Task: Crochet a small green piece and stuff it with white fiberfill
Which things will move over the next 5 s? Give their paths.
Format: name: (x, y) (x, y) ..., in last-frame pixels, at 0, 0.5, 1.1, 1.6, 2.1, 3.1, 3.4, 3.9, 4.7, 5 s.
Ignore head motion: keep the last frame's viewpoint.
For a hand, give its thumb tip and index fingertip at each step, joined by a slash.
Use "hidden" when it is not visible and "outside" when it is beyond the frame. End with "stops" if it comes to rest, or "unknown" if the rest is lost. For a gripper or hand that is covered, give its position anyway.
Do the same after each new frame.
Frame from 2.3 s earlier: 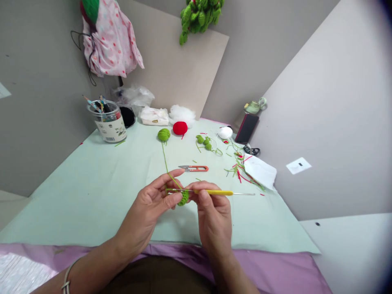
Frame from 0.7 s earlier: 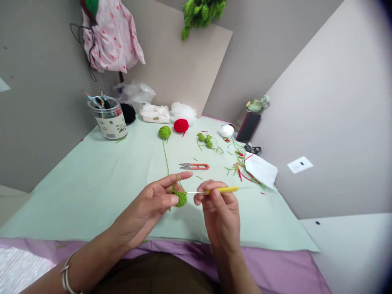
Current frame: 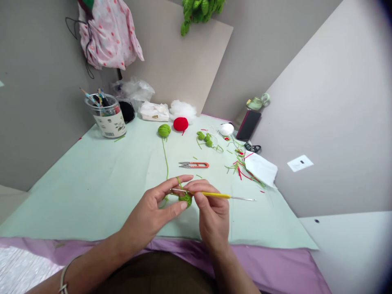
yellow-handled crochet hook: (213, 195) (221, 184) (228, 209) (227, 208) (198, 232) (225, 187) (225, 186) (228, 190) (224, 233) (228, 209)
small green crochet piece: (186, 199) (183, 196) (180, 193) (176, 191) (179, 191) (181, 194) (182, 196) (182, 196) (180, 190) (183, 191)
left hand: (190, 199)/(190, 176) (185, 192)/(185, 175) (183, 193)/(185, 178) (179, 186)/(182, 169) (186, 188)/(189, 173) (184, 194)/(186, 176) (184, 194)/(187, 177) (183, 193)/(186, 178) (182, 191)/(182, 178) (185, 191)/(184, 175)
right hand: (198, 192)/(191, 192) (211, 182)/(201, 188) (204, 200)/(194, 197) (206, 200)/(199, 194) (191, 202)/(183, 195) (212, 187)/(202, 190) (214, 186)/(204, 189) (213, 189)/(203, 191) (198, 207)/(186, 205) (203, 199)/(194, 198)

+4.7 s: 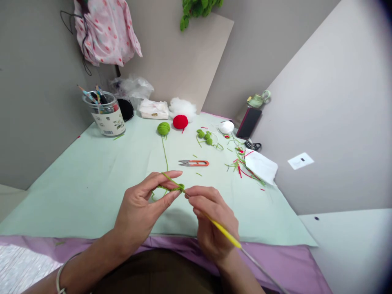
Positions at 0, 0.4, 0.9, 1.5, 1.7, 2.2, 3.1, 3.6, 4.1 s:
yellow-handled crochet hook: (224, 231) (228, 207) (224, 216) (223, 194) (217, 193) (225, 198) (223, 188) (225, 232) (210, 240)
small green crochet piece: (179, 188) (182, 189) (179, 186) (176, 188) (183, 195) (176, 191) (177, 192) (178, 189) (182, 197)
left hand: (181, 189)/(181, 176) (184, 189)/(183, 173) (182, 188)/(181, 178) (179, 184)/(182, 166) (185, 190)/(189, 173) (180, 185)/(187, 174) (184, 192)/(184, 173) (183, 188)/(181, 167) (187, 195)/(189, 172)
right hand: (197, 205)/(186, 203) (203, 197)/(193, 196) (198, 199)/(188, 195) (212, 190)/(204, 190) (202, 190)/(195, 190) (203, 192)/(195, 188) (208, 186)/(198, 189) (200, 206)/(188, 201) (192, 208)/(184, 202)

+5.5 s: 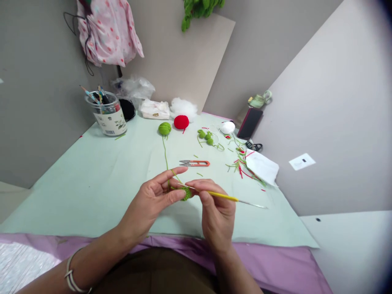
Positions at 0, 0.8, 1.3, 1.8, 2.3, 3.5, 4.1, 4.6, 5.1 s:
yellow-handled crochet hook: (220, 195) (201, 175) (180, 153) (180, 150) (183, 148) (203, 171) (207, 186) (206, 176) (214, 165)
small green crochet piece: (186, 194) (175, 186) (157, 170) (154, 168) (151, 165) (168, 175) (165, 176) (174, 182) (169, 178)
left hand: (190, 190)/(187, 169) (178, 177)/(174, 179) (160, 162)/(158, 162) (153, 158)/(153, 161) (153, 153)/(153, 158) (168, 169)/(170, 150) (165, 164)/(173, 150) (180, 176)/(180, 154) (171, 172)/(173, 155)
right hand: (200, 190)/(191, 188) (193, 191)/(183, 192) unknown

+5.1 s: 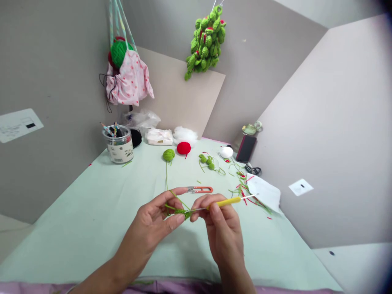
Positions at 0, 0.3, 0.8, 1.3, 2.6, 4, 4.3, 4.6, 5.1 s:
yellow-handled crochet hook: (224, 203) (229, 230) (231, 229) (203, 249) (216, 213) (228, 221) (223, 215) (220, 209) (230, 213)
left hand: (185, 208)/(185, 190) (182, 211)/(184, 192) (183, 205)/(185, 187) (186, 202)/(189, 191) (193, 213)/(191, 196) (187, 211)/(188, 206) unknown
right hand: (212, 203)/(202, 209) (206, 219)/(194, 219) (208, 219)/(200, 216) (189, 222)/(185, 212) (199, 209)/(190, 210) (209, 214)/(200, 214) unknown

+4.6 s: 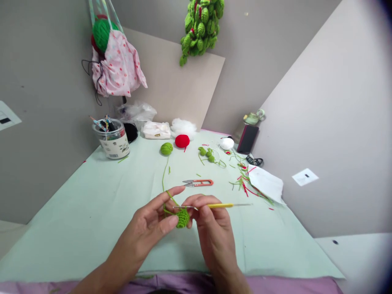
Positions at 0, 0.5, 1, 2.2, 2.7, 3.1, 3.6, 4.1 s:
yellow-handled crochet hook: (217, 206) (228, 210) (226, 217) (217, 212) (223, 210) (221, 206) (218, 205) (226, 215)
small green crochet piece: (183, 218) (180, 218) (176, 213) (182, 219) (181, 218) (178, 221) (186, 220) (178, 215)
left hand: (180, 211)/(182, 188) (181, 210)/(179, 187) (180, 205)/(182, 183) (184, 210)/(184, 189) (181, 206)/(185, 191) (180, 209)/(187, 192) (188, 216)/(187, 193) (183, 214)/(181, 192)
right hand: (201, 203)/(193, 206) (209, 210)/(196, 215) (204, 213)/(195, 212) (198, 210)/(189, 211) (207, 208)/(198, 208) (207, 204)/(200, 208) (203, 205)/(195, 207) (205, 213)/(194, 215)

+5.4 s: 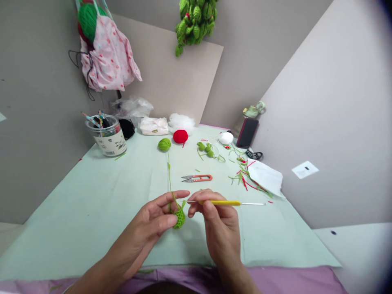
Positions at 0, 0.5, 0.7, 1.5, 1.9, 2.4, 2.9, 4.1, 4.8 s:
yellow-handled crochet hook: (222, 203) (227, 209) (229, 215) (220, 245) (221, 205) (214, 234) (215, 196) (217, 212) (211, 207)
small green crochet piece: (179, 219) (178, 216) (180, 219) (176, 211) (176, 212) (177, 214) (181, 214) stops
left hand: (181, 212)/(187, 194) (179, 209)/(183, 200) (181, 211)/(185, 189) (180, 210)/(175, 182) (179, 206)/(183, 185) (178, 200)/(184, 189) (180, 209)/(183, 191) (179, 209)/(183, 187) (181, 210)/(185, 192)
right hand: (206, 199)/(196, 200) (208, 204)/(199, 204) (206, 209)/(195, 210) (194, 223)/(179, 217) (207, 206)/(195, 207) (194, 215)/(182, 208) (202, 197)/(193, 200) (200, 208)/(187, 210) (197, 207)/(187, 207)

